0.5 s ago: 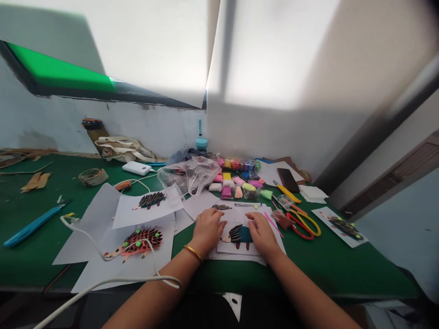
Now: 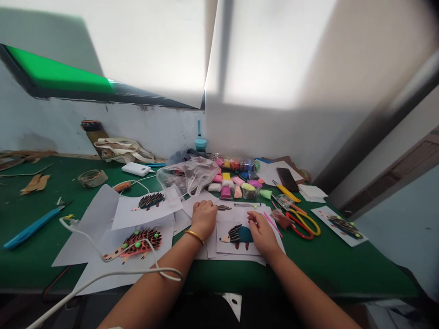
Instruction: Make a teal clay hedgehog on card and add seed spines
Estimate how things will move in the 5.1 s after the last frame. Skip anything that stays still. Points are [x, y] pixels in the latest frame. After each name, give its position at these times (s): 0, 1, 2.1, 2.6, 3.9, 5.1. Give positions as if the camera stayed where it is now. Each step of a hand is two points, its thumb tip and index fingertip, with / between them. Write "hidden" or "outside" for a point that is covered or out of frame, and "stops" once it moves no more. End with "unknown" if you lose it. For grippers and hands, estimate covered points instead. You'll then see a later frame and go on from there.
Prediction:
left hand: [213, 210]/[216, 214] [215, 213]/[218, 212] [237, 257]/[235, 221] [237, 257]/[236, 224] [243, 255]/[239, 229] [233, 234]/[230, 218]
right hand: [252, 221]/[247, 213] [250, 222]/[245, 220] [245, 229]/[243, 231] [244, 230]/[240, 231] [248, 232]/[240, 227] [251, 229]/[245, 224]

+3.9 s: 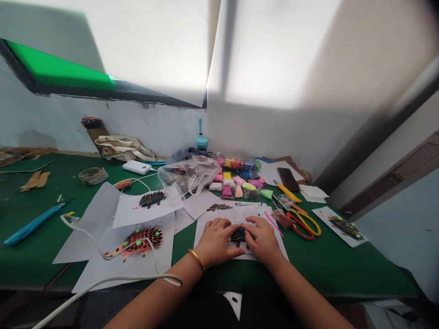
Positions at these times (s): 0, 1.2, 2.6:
left hand: [244, 255]/[240, 228] [234, 233]/[231, 217] [229, 224]/[234, 215]
right hand: [249, 231]/[241, 226] [252, 229]/[246, 223] [248, 222]/[245, 224]

